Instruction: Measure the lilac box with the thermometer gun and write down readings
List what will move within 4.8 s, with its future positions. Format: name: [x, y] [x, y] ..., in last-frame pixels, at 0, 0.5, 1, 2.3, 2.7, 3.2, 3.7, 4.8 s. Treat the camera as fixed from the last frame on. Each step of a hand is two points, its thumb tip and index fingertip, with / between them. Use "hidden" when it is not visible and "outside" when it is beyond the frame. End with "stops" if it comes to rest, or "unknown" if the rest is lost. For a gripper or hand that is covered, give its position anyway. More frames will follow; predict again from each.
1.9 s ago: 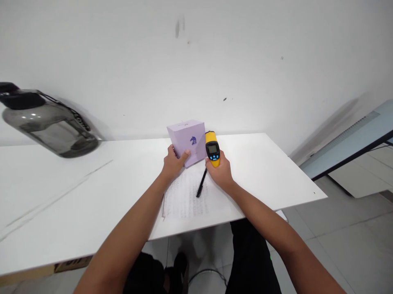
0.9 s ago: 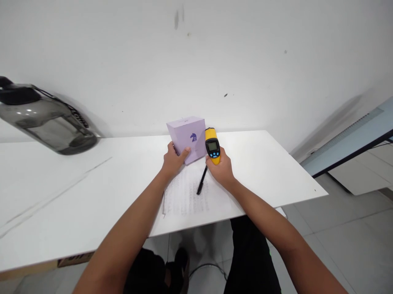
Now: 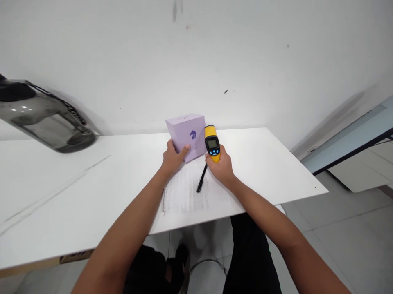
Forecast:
yellow thermometer gun: [212, 143] [212, 143] [228, 137] [215, 155] stops
black pen: [202, 178] [202, 178] [202, 178] [218, 176] [230, 184] [229, 181] stops
right hand: [205, 155]/[209, 148] [205, 155]/[209, 148] [220, 142]/[230, 135] [207, 167]/[207, 164] [205, 180]/[215, 188] [207, 183]/[218, 189] stops

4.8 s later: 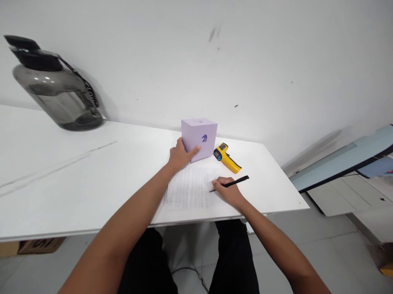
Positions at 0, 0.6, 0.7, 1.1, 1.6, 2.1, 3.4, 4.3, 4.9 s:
lilac box: [200, 139] [199, 138] [199, 139] [199, 138] [200, 138] [198, 136] [190, 135] stops
yellow thermometer gun: [226, 158] [226, 158] [226, 158] [226, 158] [226, 158] [226, 158] [215, 150] [222, 147] [223, 146]
black pen: [231, 184] [231, 183] [232, 183] [231, 185] [214, 191] [200, 183] stops
left hand: [199, 147]/[186, 139] [199, 147]/[185, 139] [199, 147]/[185, 139] [199, 147]/[186, 139] [200, 148]/[185, 139] [198, 147]/[182, 136] [192, 146]/[177, 137] [193, 145]/[176, 135] [192, 145]/[173, 131]
right hand: [209, 181]/[219, 191] [210, 181]/[218, 191] [210, 180]/[217, 191] [209, 178]/[212, 188] [209, 184]/[205, 176] [214, 170]/[213, 163] [203, 163]/[209, 163] [207, 155]/[212, 155] [209, 154]/[215, 153]

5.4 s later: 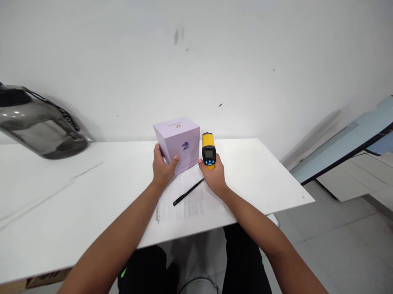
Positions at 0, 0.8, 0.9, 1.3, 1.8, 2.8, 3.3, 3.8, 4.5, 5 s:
lilac box: [178, 144] [181, 145] [180, 145] [182, 145] [183, 145] [188, 145] stops
yellow thermometer gun: [209, 150] [209, 150] [209, 150] [208, 150] [212, 147] [210, 155] [212, 161] stops
black pen: [189, 192] [189, 192] [189, 192] [189, 192] [189, 192] [189, 192] [226, 199] [223, 189] stops
left hand: [179, 155]/[162, 142] [180, 155]/[165, 142] [180, 155]/[164, 142] [180, 155]/[165, 142] [184, 156]/[168, 143] [191, 160]/[175, 148] stops
right hand: [198, 160]/[205, 157] [197, 159]/[205, 158] [197, 159]/[205, 158] [198, 159]/[205, 158] [202, 155]/[210, 149] [209, 171]/[204, 167] [205, 187]/[204, 195] [201, 186]/[210, 197] [205, 186]/[212, 195] [205, 185]/[212, 195]

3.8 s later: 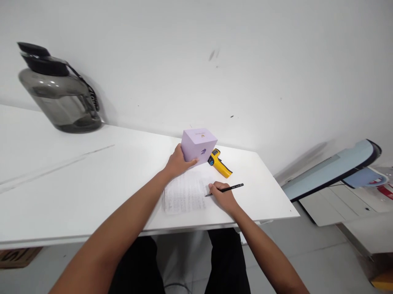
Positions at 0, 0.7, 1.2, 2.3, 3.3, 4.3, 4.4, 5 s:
lilac box: [199, 146] [199, 146] [199, 146] [199, 145] [199, 146] [191, 142] stops
yellow thermometer gun: [219, 163] [219, 163] [219, 163] [219, 163] [219, 163] [223, 151] [214, 155] [204, 160]
black pen: [226, 189] [227, 188] [227, 189] [230, 188] [199, 185] stops
left hand: [199, 160]/[186, 148] [198, 160]/[186, 147] [199, 160]/[186, 147] [199, 160]/[186, 147] [198, 159]/[184, 144] [192, 153]/[176, 141] stops
right hand: [206, 184]/[212, 196] [209, 185]/[213, 195] [209, 184]/[214, 195] [211, 178]/[213, 191] [211, 177]/[205, 173] [209, 163]/[215, 161] [203, 170]/[208, 164] [196, 177]/[199, 167]

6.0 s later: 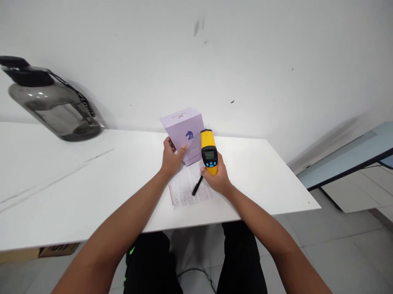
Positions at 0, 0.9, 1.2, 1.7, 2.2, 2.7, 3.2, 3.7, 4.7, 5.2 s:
yellow thermometer gun: [209, 152] [211, 149] [210, 149] [209, 151] [206, 151] [205, 151] [211, 149] [211, 149] [218, 151] [221, 155]
black pen: [199, 182] [199, 182] [199, 182] [199, 182] [199, 182] [199, 182] [199, 182] [199, 182] [199, 182] [231, 163]
left hand: [187, 144]/[174, 137] [185, 144]/[167, 133] [186, 144]/[167, 133] [185, 144]/[167, 132] [186, 144]/[167, 133] [189, 146]/[170, 134] stops
right hand: [199, 168]/[205, 151] [202, 165]/[207, 152] [202, 165]/[206, 152] [201, 166]/[206, 151] [200, 168]/[205, 151] [201, 168]/[205, 151] [202, 165]/[208, 151] [201, 165]/[207, 151] [218, 156]/[221, 150] [214, 167]/[212, 172]

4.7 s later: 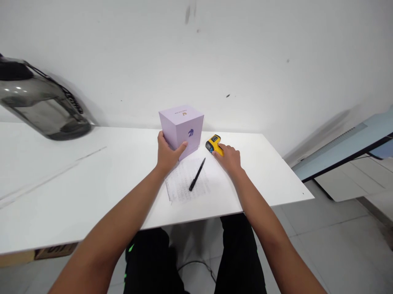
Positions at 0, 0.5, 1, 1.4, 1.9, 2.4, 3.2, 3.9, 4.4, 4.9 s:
yellow thermometer gun: [214, 146] [217, 150] [217, 150] [217, 150] [217, 150] [217, 150] [217, 150] [213, 145] [224, 134] [206, 146]
black pen: [197, 175] [227, 158] [225, 171] [224, 170] [225, 170] [225, 170] [229, 168] [199, 173] stops
right hand: [215, 152]/[217, 145] [210, 163]/[209, 168] [206, 169]/[212, 180] [208, 171]/[212, 181] [208, 171]/[213, 181] [208, 169]/[213, 180] [211, 165]/[215, 177] [211, 152]/[215, 143] [216, 142]/[229, 135] [198, 161]/[202, 156]

